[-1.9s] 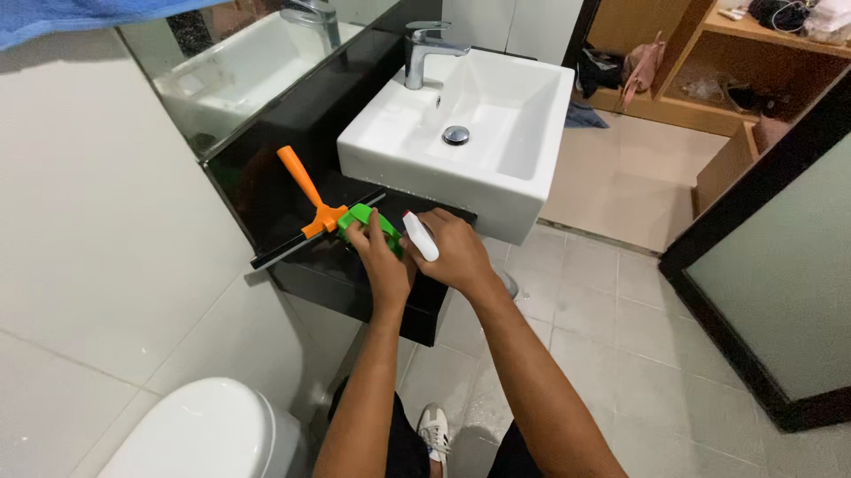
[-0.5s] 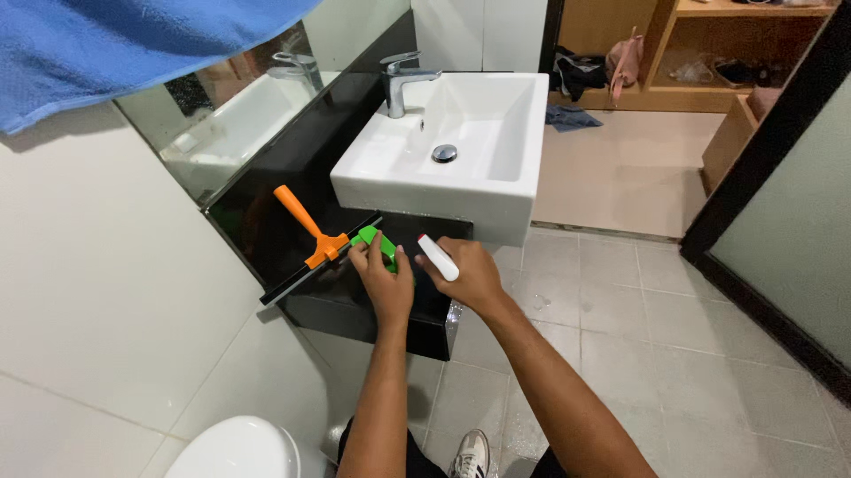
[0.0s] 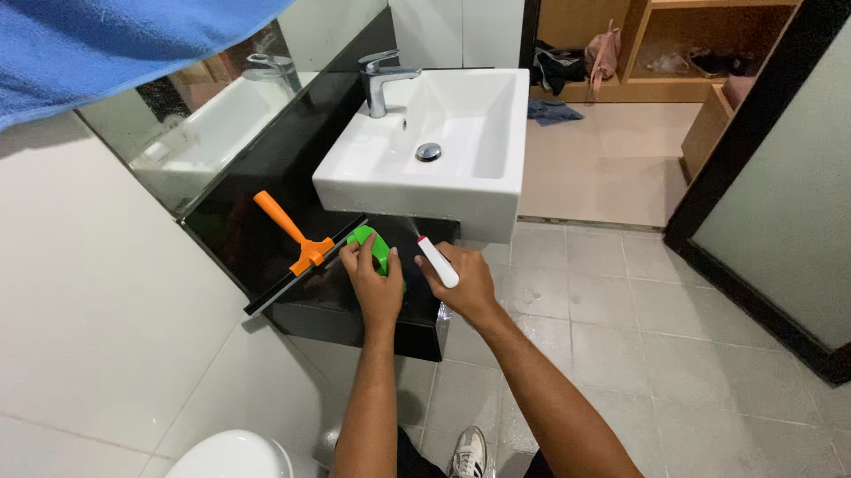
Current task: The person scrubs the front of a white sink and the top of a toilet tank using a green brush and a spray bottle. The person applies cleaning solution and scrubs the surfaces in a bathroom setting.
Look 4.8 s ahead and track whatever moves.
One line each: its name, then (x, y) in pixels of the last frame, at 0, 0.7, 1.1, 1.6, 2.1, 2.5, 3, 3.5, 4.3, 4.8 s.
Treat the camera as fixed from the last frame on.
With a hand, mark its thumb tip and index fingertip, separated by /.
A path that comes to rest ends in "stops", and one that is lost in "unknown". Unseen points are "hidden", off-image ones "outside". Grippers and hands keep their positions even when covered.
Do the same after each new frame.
green scrub brush: (372, 248) (379, 248) (382, 251) (383, 254) (381, 253) (383, 254) (387, 255) (391, 252) (420, 250) (420, 252)
clear spray bottle with white head: (441, 272) (456, 280) (457, 283) (465, 286) (470, 288) (477, 288) (482, 290) (493, 290) (501, 288) (501, 291)
left hand: (393, 250)/(375, 234) (407, 256)/(381, 232) (406, 258)/(382, 234) (407, 261)/(380, 234) (407, 261)/(382, 234) (405, 260)/(383, 234) (406, 259)/(385, 234) (416, 263)/(390, 231) (426, 272)/(400, 230) (420, 287)/(404, 230)
right hand: (421, 261)/(429, 262) (431, 263)/(441, 271) (429, 265)/(437, 268) (435, 266)/(446, 269) (444, 269)/(454, 280) (450, 269)/(462, 278) (458, 269)/(466, 279) (469, 267)/(480, 283) (476, 260)/(485, 276) (476, 270)/(488, 283)

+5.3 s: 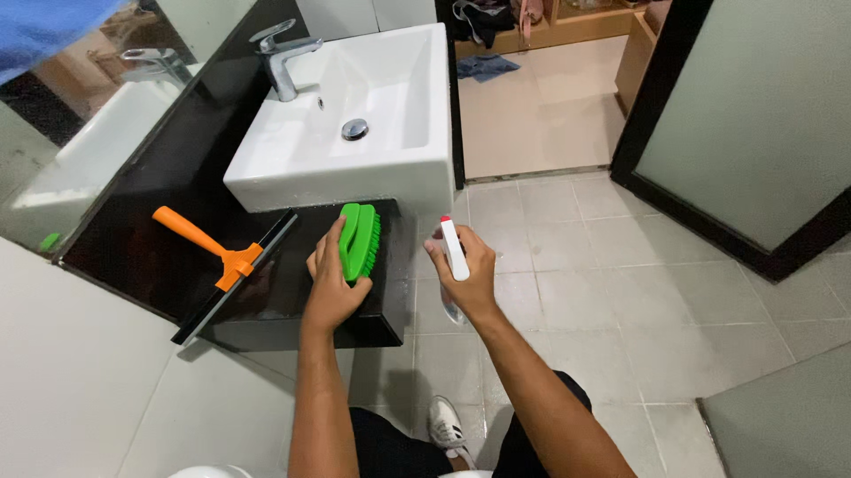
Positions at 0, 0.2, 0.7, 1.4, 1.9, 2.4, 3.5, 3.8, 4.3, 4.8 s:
green scrub brush: (358, 240) (360, 240) (360, 242) (359, 241) (360, 241) (360, 240) (308, 253) stops
clear spray bottle with white head: (455, 260) (460, 263) (449, 259) (462, 258) (450, 270) (467, 262) (374, 262) (354, 262) (356, 263) (363, 259)
left hand: (362, 280)/(343, 217) (363, 279)/(345, 219) (364, 281)/(345, 222) (363, 281)/(345, 221) (364, 279)/(346, 220) (365, 278)/(345, 220) (340, 279)/(286, 242) (344, 281)/(289, 248) (345, 280)/(289, 245) (349, 275)/(293, 243)
right hand: (424, 240)/(436, 239) (436, 246)/(448, 259) (415, 236)/(429, 235) (435, 238)/(447, 243) (425, 258)/(438, 267) (441, 241)/(452, 247) (350, 258)/(363, 260) (330, 260)/(341, 261) (329, 267)/(337, 260) (336, 259)/(346, 253)

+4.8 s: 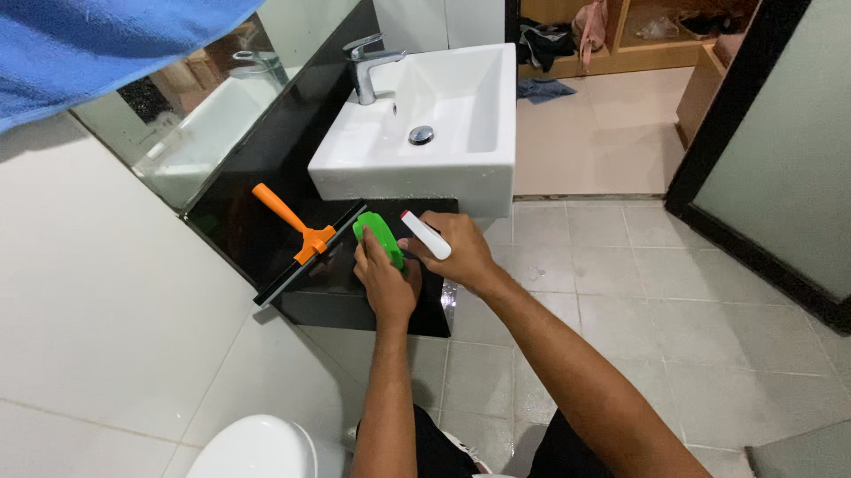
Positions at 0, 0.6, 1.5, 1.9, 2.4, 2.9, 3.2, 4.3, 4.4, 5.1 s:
green scrub brush: (378, 239) (382, 238) (396, 237) (394, 240) (425, 284) (506, 309) (499, 328) (501, 324) (508, 315) (494, 252)
clear spray bottle with white head: (431, 244) (440, 247) (507, 247) (509, 244) (482, 263) (526, 344) (510, 369) stops
left hand: (409, 262)/(364, 227) (405, 256)/(379, 220) (411, 264)/(398, 224) (409, 267)/(395, 228) (448, 319)/(415, 280) (524, 332)/(505, 301) (515, 343)/(495, 318) (517, 346)/(502, 317) (522, 339)/(510, 309) (519, 313)/(493, 262)
right hand: (408, 241)/(416, 237) (422, 239)/(434, 243) (491, 230)/(505, 239) (493, 225)/(510, 237) (463, 254)/(474, 224) (522, 316)/(537, 299) (519, 338)/(526, 324) (523, 338)/(526, 334) (522, 311)/(518, 326) (499, 279)/(511, 263)

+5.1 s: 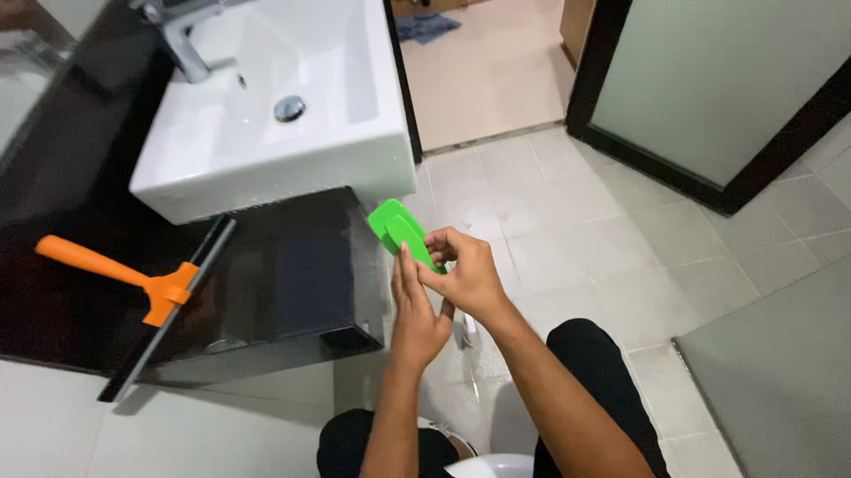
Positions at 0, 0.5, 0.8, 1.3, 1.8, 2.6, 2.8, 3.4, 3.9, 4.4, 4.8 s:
green scrub brush: (403, 236) (372, 192) (370, 179) (376, 176) (386, 163) (392, 167) (363, 170) (388, 187) (393, 186) (393, 167) (390, 187)
left hand: (449, 298)/(405, 250) (357, 262)/(336, 212) (366, 264)/(341, 226) (356, 258)/(337, 224) (354, 259)/(335, 223) stops
right hand: (417, 267)/(426, 244) (382, 235)/(380, 210) (380, 215)/(377, 196) (378, 207)/(376, 205) (391, 193)/(384, 189) (397, 198)/(394, 201) (367, 202)/(365, 205) (393, 214)/(389, 215) (399, 213)/(394, 206) (401, 198)/(395, 193) (393, 214)/(391, 207)

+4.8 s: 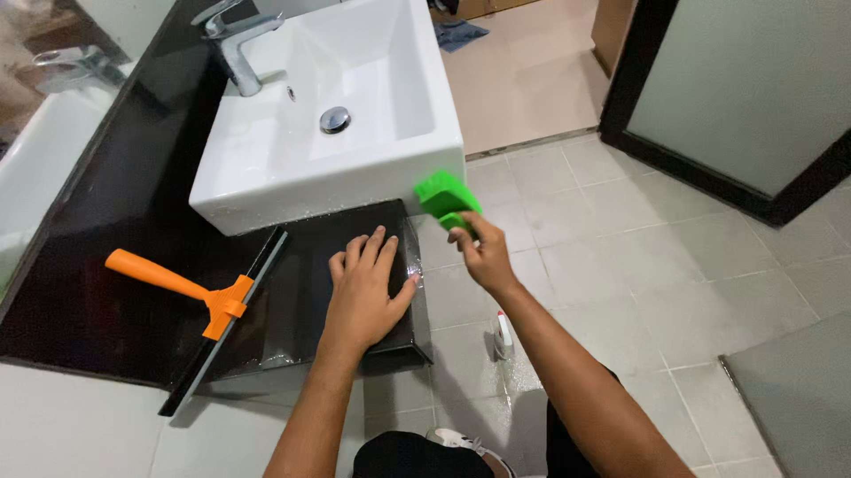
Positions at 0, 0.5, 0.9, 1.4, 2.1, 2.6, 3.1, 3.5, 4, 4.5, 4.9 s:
green scrub brush: (448, 202) (457, 192) (436, 215) (438, 208) (392, 182) (366, 194) (376, 198) (360, 200) (355, 202) (334, 207) (323, 207)
left hand: (414, 277)/(396, 241) (416, 279)/(397, 241) (414, 282)/(395, 243) (415, 279)/(396, 240) (390, 291)/(365, 264) (368, 296)/(346, 263) (363, 298)/(342, 264) (363, 299)/(341, 267) (364, 301)/(342, 273) (367, 305)/(345, 282) (364, 308)/(343, 290)
right hand: (452, 228)/(449, 222) (466, 218)/(460, 221) (441, 241)/(436, 239) (441, 233)/(438, 224) (381, 214)/(373, 202) (353, 222)/(348, 215) (366, 227)/(362, 221) (349, 229)/(342, 217) (341, 233)/(343, 226) (322, 238)/(321, 228) (312, 235)/(308, 225)

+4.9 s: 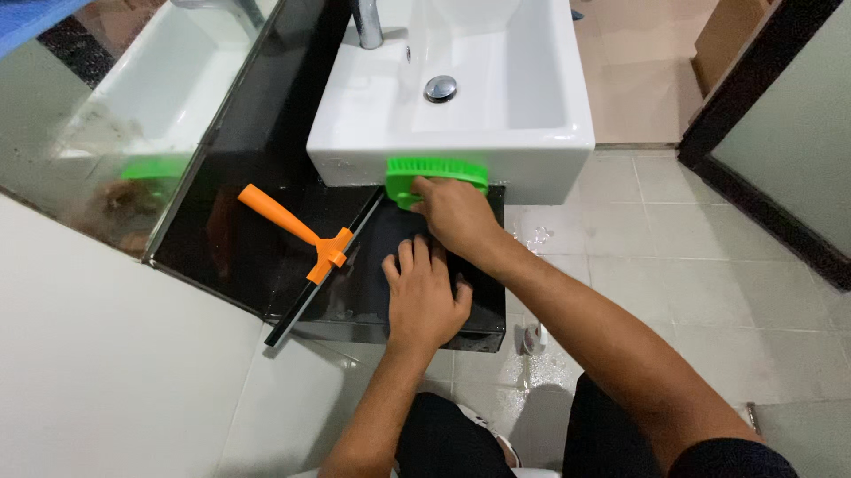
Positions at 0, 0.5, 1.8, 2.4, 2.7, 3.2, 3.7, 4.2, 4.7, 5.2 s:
green scrub brush: (435, 178) (407, 182) (406, 199) (384, 206) (376, 206) (373, 203) (369, 172) (375, 178) (363, 162) (362, 169)
orange-handled squeegee: (328, 254) (328, 254) (334, 250) (288, 256) (295, 252) (305, 252) (289, 247) (288, 246) (287, 245) (297, 245)
left hand: (460, 285)/(440, 263) (456, 285)/(443, 276) (357, 252)/(353, 229) (308, 263)/(303, 245) (315, 267)/(307, 240) (333, 252)/(323, 228) (331, 255)/(314, 228) (348, 255)/(331, 230) (331, 251)/(313, 222) (329, 255)/(318, 226)
right hand: (418, 204)/(415, 192) (390, 210)/(380, 195) (395, 229)/(400, 220) (374, 229)/(373, 221) (368, 228)/(366, 219) (363, 225)/(362, 219) (351, 201)/(359, 195) (358, 205)/(355, 195) (344, 191)/(347, 183) (345, 200)/(342, 190)

